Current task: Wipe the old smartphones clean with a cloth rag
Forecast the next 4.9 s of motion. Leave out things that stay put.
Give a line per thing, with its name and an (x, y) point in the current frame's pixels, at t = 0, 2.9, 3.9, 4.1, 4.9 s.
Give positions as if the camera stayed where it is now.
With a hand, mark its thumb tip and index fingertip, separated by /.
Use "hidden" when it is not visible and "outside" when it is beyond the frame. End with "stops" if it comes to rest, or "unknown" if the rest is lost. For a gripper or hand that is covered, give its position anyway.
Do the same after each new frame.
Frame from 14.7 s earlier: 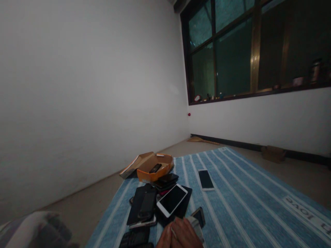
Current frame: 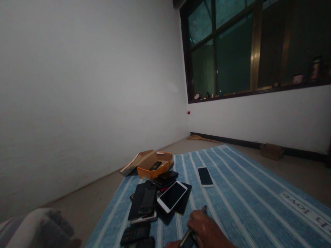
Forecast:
dark smartphone with metallic edge: hidden (191, 234) (196, 227) (198, 223) (185, 240)
small grey cloth rag: (195, 235) (202, 214) (208, 220) (208, 210) (183, 229)
right hand: (193, 230)/(191, 237) (207, 217)/(198, 217) (207, 209)/(203, 209) (210, 206)/(204, 205) (190, 226)/(178, 225)

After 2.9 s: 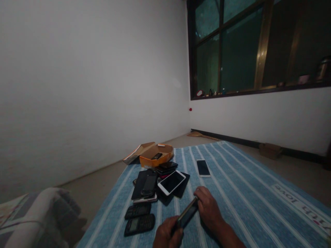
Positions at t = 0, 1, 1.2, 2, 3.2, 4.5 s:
dark smartphone with metallic edge: (187, 214) (191, 208) (193, 204) (181, 215) (182, 209) (186, 208)
small grey cloth rag: (197, 198) (202, 204) (203, 194) (179, 206) (182, 198) (196, 190)
right hand: (201, 201)/(193, 200) (202, 194)/(198, 195) (205, 191)/(200, 191) (186, 204)/(175, 202) (189, 200)/(177, 196) (199, 188)/(194, 180)

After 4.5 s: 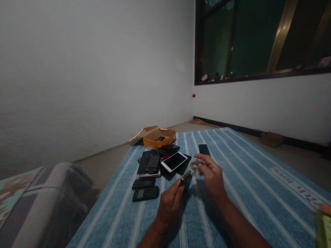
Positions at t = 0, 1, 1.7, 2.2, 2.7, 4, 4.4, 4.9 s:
dark smartphone with metallic edge: (186, 182) (182, 186) (184, 181) (183, 177) (184, 180) (195, 182) stops
small grey cloth rag: (196, 167) (178, 177) (188, 171) (191, 175) hidden (173, 185) (175, 189) (175, 192)
left hand: (183, 188)/(187, 179) (180, 186)/(185, 187) (181, 186)/(186, 177) (180, 185)/(184, 178) (183, 188)/(185, 191) (177, 194)/(179, 199) stops
right hand: (199, 166)/(195, 159) (183, 178)/(179, 181) (192, 172)/(184, 172) (191, 177)/(184, 174) (194, 175)/(188, 177) (175, 195)/(170, 190) (177, 191)/(172, 190) (174, 192)/(175, 195)

